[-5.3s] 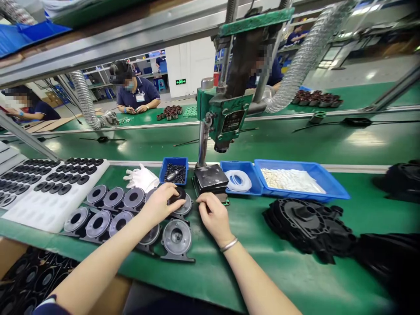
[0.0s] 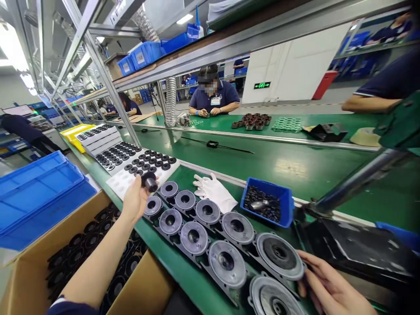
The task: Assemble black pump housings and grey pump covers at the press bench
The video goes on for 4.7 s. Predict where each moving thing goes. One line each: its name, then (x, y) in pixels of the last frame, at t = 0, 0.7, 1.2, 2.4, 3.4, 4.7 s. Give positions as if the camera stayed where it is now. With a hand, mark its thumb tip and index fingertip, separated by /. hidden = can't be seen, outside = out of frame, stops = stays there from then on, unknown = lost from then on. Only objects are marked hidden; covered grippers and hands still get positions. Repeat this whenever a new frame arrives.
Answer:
black cylindrical impeller rotor: (150, 181) (209, 214) (230, 226) (297, 275) (237, 227) (237, 227)
left hand: (139, 175)/(152, 177) (199, 208)/(203, 212) (223, 220)/(248, 228) (303, 283)/(284, 280) (248, 275)/(244, 262) (154, 174)/(152, 172)
right hand: (300, 266)/(292, 252) (306, 270)/(294, 254) (313, 274)/(296, 257) (355, 309)/outside outside/(399, 310) (347, 289)/(334, 266)

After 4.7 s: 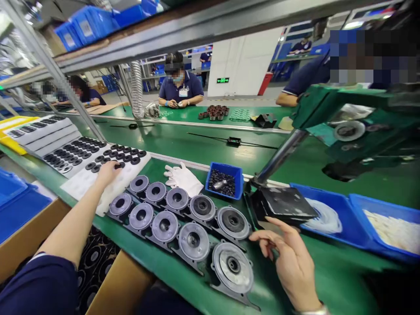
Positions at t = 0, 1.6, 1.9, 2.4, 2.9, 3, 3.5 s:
black cylindrical impeller rotor: (119, 164) (138, 177) (160, 192) (173, 194) (191, 229) (193, 239) (197, 244)
left hand: (122, 170)/(119, 169) (145, 185)/(139, 173) (154, 186)/(154, 188) (164, 187)/(177, 187) (194, 241)/(192, 232) (195, 250)/(195, 241) (200, 296)/(210, 235)
right hand: (273, 234)/(266, 220) (261, 231)/(253, 224) (263, 232)/(252, 225) (263, 232)/(251, 224) (263, 237)/(249, 226) (262, 236)/(249, 226) (260, 230)/(251, 224)

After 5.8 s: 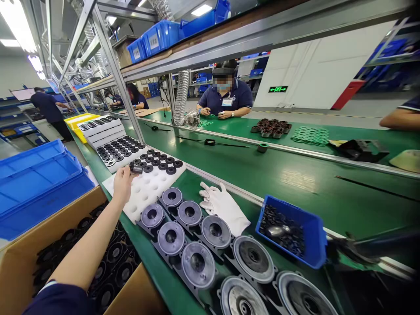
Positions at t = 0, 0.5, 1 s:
black cylindrical impeller rotor: (136, 168) (174, 197) (217, 239)
left hand: (129, 165)/(133, 168) (162, 187)/(179, 189) (222, 262)/(219, 241)

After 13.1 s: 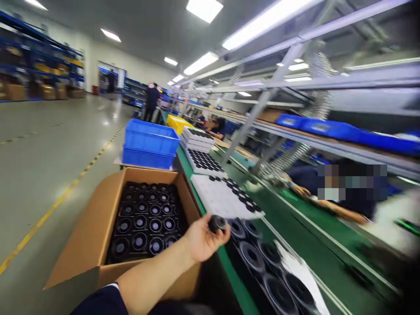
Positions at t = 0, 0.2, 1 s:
black cylindrical impeller rotor: (217, 225) (226, 226) (265, 260)
left hand: (213, 213)/(225, 223) (219, 214)/(226, 219) (275, 270)/(264, 262)

